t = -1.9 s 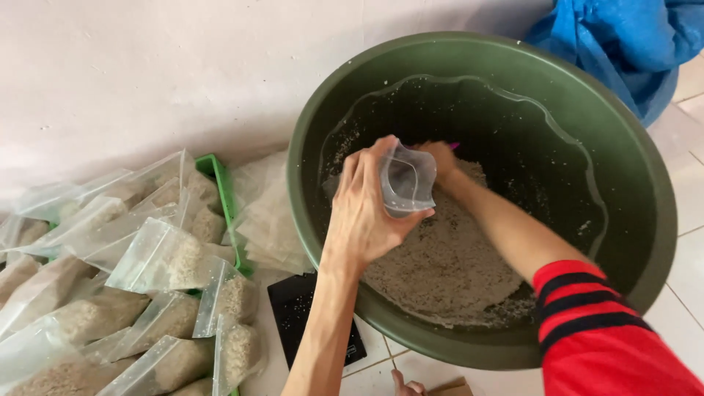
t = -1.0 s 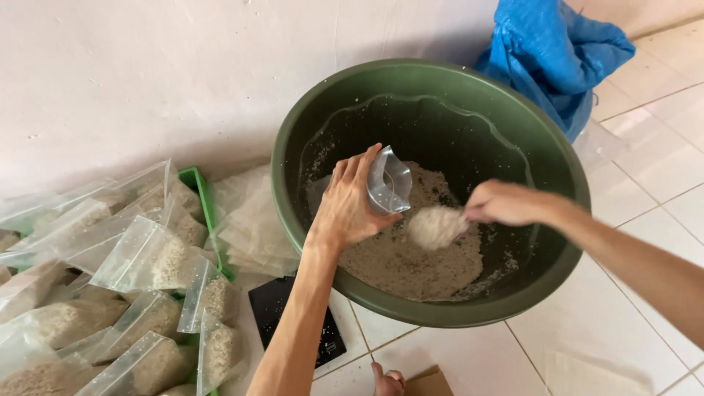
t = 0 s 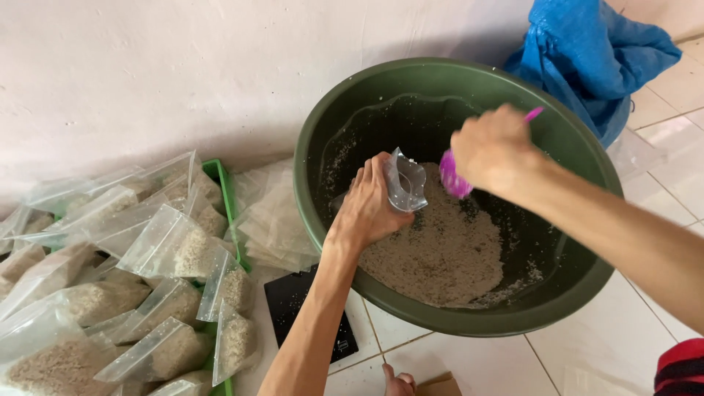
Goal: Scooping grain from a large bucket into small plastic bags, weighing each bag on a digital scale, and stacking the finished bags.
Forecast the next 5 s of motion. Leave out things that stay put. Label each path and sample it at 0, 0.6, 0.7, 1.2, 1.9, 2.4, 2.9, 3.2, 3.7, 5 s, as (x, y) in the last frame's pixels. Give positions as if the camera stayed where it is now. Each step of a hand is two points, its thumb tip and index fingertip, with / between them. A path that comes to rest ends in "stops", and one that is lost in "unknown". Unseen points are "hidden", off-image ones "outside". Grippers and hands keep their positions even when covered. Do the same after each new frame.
pink plastic scoop: (455, 175) (429, 266) (430, 260) (471, 201) (433, 174) (452, 190) (423, 277) (421, 265) (471, 173) (399, 239)
right hand: (480, 155)/(491, 165) (439, 253)/(440, 267) (429, 256)/(443, 264) (509, 186)/(529, 208) (467, 143)/(485, 162) (466, 174)/(474, 181) (427, 265)/(439, 257) (440, 247)/(447, 252) (514, 152)/(549, 173) (407, 229)/(411, 234)

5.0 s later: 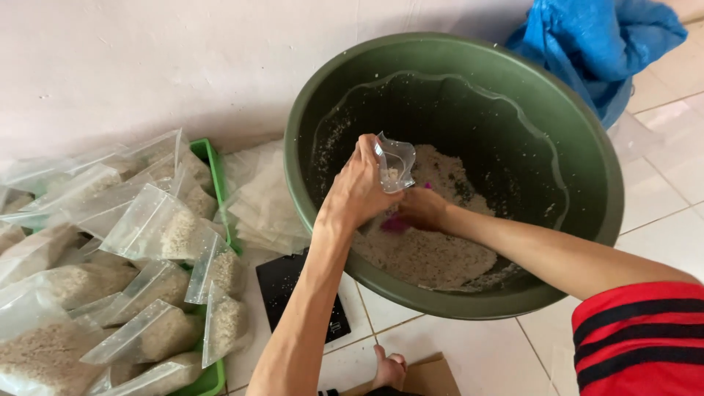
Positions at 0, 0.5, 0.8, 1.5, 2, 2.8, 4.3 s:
clear plastic zip bag: (394, 165) (394, 167) (396, 173) (403, 172) (392, 169) (411, 134) (405, 136)
pink plastic scoop: (395, 223) (422, 245) (461, 191) (439, 143) (404, 251) stops
left hand: (404, 192)/(376, 150) (399, 193)/(376, 149) (397, 204)/(380, 155) (401, 201)/(382, 154) (408, 182)/(385, 146) (405, 166)/(380, 130) (377, 160)/(381, 166)
right hand: (403, 213)/(407, 218) (456, 225)/(456, 233) (503, 173)/(501, 184) (482, 120)/(505, 141) (434, 226)/(434, 219) (380, 203)/(389, 136) (387, 202)/(396, 132)

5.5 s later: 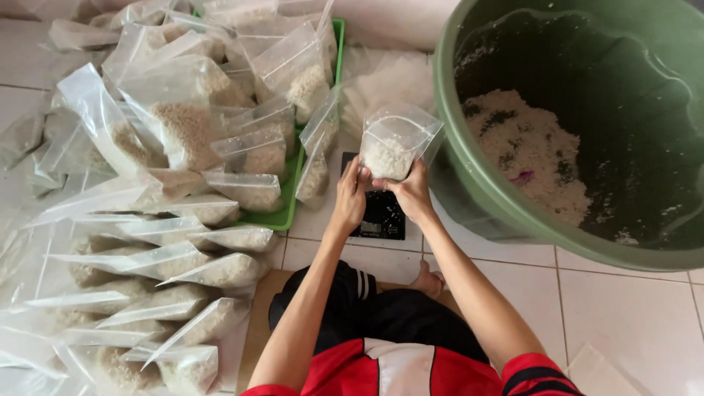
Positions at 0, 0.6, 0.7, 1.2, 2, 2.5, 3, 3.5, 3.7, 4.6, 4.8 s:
clear plastic zip bag: (393, 146) (389, 174) (389, 175) (387, 177) stops
pink plastic scoop: (524, 176) (524, 176) (524, 176) (524, 176) (524, 176) (524, 176) (497, 206) (533, 135) (510, 153) (551, 140) (575, 128)
left hand: (367, 168)/(367, 152) (358, 187)/(368, 171) (361, 184)/(367, 169) (350, 180)/(354, 163) (350, 190)/(351, 175) (355, 195)/(354, 179) (358, 198)/(357, 187) (363, 199)/(358, 183) (360, 198)/(357, 182) (422, 194)/(402, 170) (436, 187)/(389, 177)
right hand: (365, 185)/(388, 155) (373, 201)/(389, 171) (367, 204)/(385, 171) (402, 208)/(414, 173) (426, 200)/(420, 179) (552, 144)/(552, 160) (522, 209)/(518, 211) (541, 155)/(545, 156) (521, 170)/(513, 166) (577, 149)/(575, 167) (597, 150)/(591, 174)

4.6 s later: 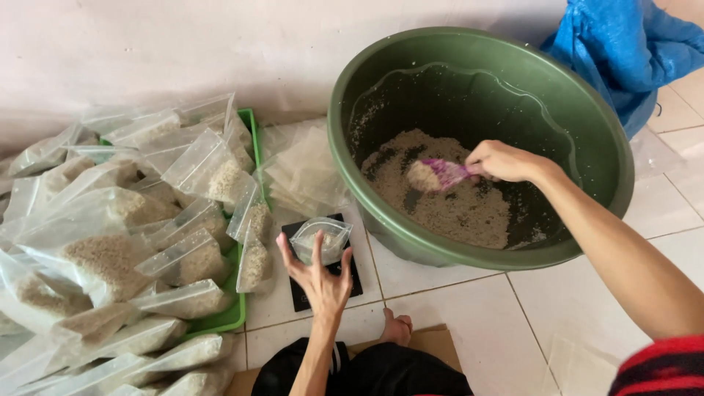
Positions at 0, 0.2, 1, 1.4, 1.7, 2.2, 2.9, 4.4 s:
clear plastic zip bag: (321, 240) (320, 244) (312, 247) (314, 248) (308, 248) (311, 255) (316, 251) (308, 256)
pink plastic scoop: (437, 174) (440, 167) (324, 231) (324, 238) (301, 240) (303, 245) (462, 157) (406, 164)
left hand: (351, 248)/(324, 233) (360, 238)/(312, 244) (331, 259)/(290, 226) (333, 263)/(298, 229) (338, 267)/(292, 230) (347, 281)/(286, 237) (330, 287)/(290, 243) (340, 276)/(278, 239)
right hand: (472, 167)/(477, 182) (482, 168)/(486, 189) (399, 222)/(377, 218) (383, 226)/(373, 223) (338, 239)/(342, 241) (349, 237)/(356, 241) (536, 163)/(519, 167) (459, 164)/(472, 187)

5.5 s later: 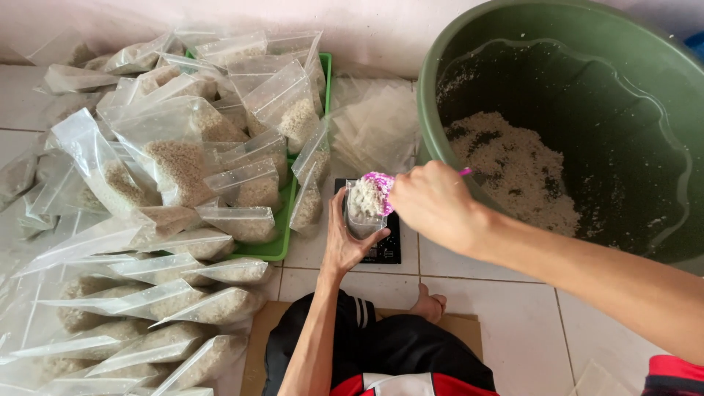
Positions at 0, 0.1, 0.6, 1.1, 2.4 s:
pink plastic scoop: (377, 192) (374, 188) (390, 178) (511, 182) (512, 201)
left hand: (393, 233)/(349, 188) (393, 234)/(349, 187) (390, 239)/(339, 188) (392, 236)/(353, 187) (379, 225)/(363, 180)
right hand: (422, 195)/(422, 202) (415, 193)/(417, 202) (458, 189)/(450, 183) (535, 169)/(542, 176) (388, 217)/(394, 209)

